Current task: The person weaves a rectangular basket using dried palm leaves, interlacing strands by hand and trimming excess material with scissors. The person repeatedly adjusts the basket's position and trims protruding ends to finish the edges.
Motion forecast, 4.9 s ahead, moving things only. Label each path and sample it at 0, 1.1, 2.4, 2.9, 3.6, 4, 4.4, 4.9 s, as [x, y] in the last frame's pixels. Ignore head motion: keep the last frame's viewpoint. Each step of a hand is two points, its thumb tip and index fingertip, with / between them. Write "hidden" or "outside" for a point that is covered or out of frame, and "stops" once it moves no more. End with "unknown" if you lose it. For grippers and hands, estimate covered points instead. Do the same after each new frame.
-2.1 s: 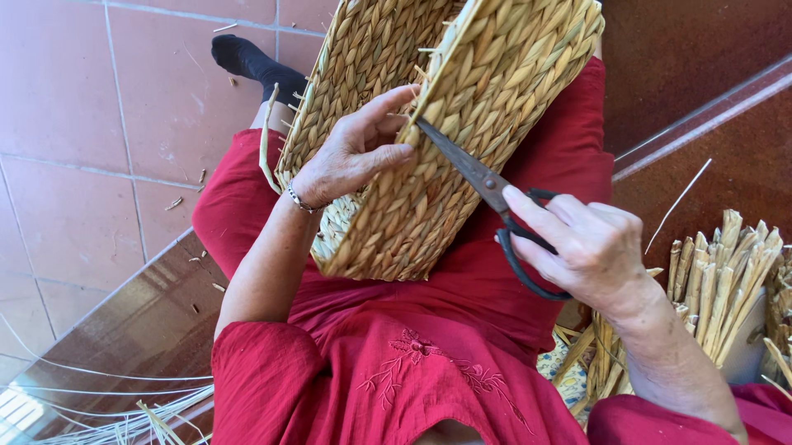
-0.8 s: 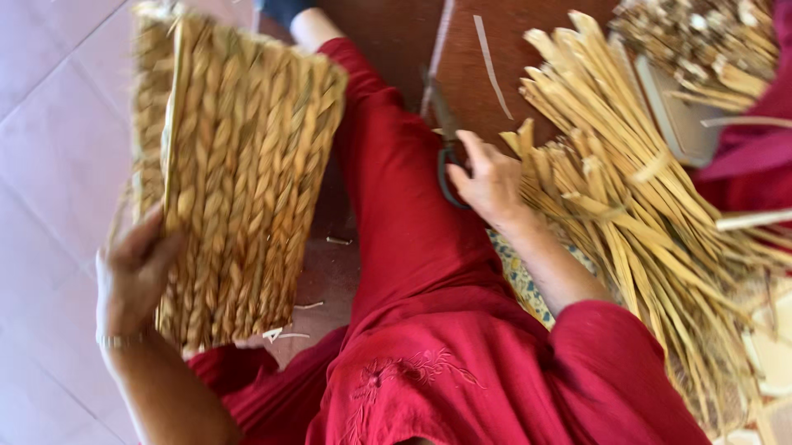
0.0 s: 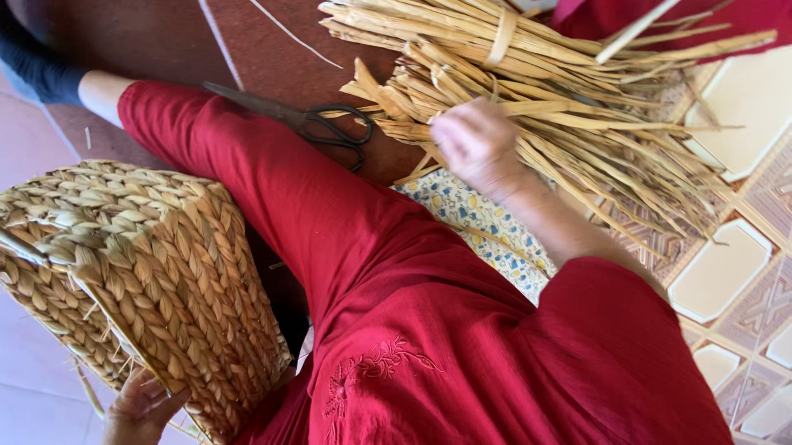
rectangular woven basket: [148, 290] [129, 293] [122, 300] stops
long dried palm leaf strip: hidden [531, 137] [189, 251] [99, 300] outside outside outside [174, 439]
left hand: [181, 398]/[164, 362] [136, 330]/[93, 325] outside outside outside outside outside outside
right hand: [435, 128]/[440, 130] [539, 146]/[529, 141] [216, 248]/[192, 232] [232, 229]/[202, 210] outside outside outside [32, 377]/[17, 386]

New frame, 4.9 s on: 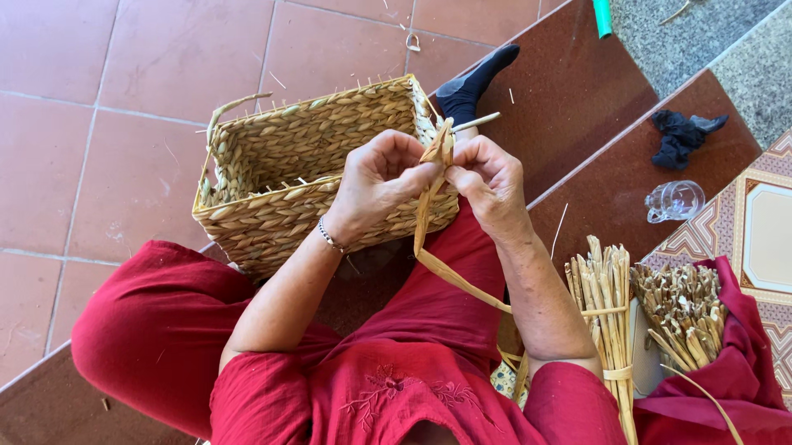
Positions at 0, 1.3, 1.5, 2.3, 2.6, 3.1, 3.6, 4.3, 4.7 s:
rectangular woven basket: [317, 177] [317, 177] [317, 177] [317, 177] [317, 177] [317, 177] [317, 177] [317, 177] [306, 191]
long dried palm leaf strip: [427, 257] [405, 124] [389, 153] [369, 138] [363, 129] [345, 101] [470, 140] [593, 169] [685, 191]
long dried palm leaf strip: hidden [552, 150] [585, 199] [571, 187] [569, 188] [698, 258] [622, 224] [602, 214] [602, 214]
left hand: [423, 166]/[424, 159] [251, 96]/[252, 100] [169, 98]/[168, 98] [434, 153]/[442, 130] [417, 140]/[421, 133] [316, 107]/[325, 110] [423, 142]/[429, 135] [401, 147]/[394, 102] [439, 159]/[417, 162]
right hand: [455, 171]/[454, 167] [639, 164]/[624, 161] [743, 230]/[728, 221] [496, 169]/[499, 144] [531, 163]/[531, 164] [722, 243]/[727, 243] [535, 208]/[563, 180] unknown

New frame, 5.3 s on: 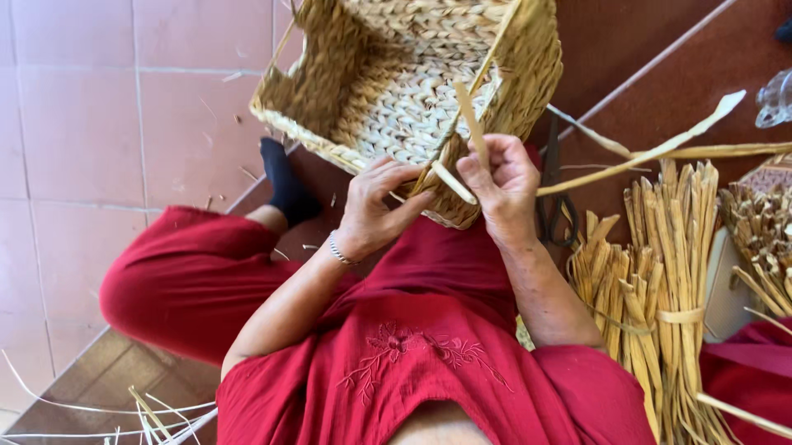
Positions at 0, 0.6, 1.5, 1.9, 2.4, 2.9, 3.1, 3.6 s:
rectangular woven basket: [415, 87] [408, 92] [413, 100] [407, 104] [408, 109] stops
long dried palm leaf strip: [600, 173] [597, 178] [590, 192] [580, 190] [578, 188] [574, 191] [573, 198] [550, 183]
left hand: [424, 193]/[418, 171] [429, 169]/[426, 151] [410, 160]/[412, 151] [425, 176]/[430, 158] [433, 188]/[436, 172] [430, 188]/[439, 164] [434, 190]/[432, 174] [432, 192]/[440, 160]
right hand: [465, 164]/[478, 146] [455, 163]/[467, 123] [452, 187]/[474, 136] [451, 189]/[475, 137] [450, 190]/[479, 159] [449, 192]/[465, 186] [448, 193]/[460, 183] [449, 199]/[453, 196]

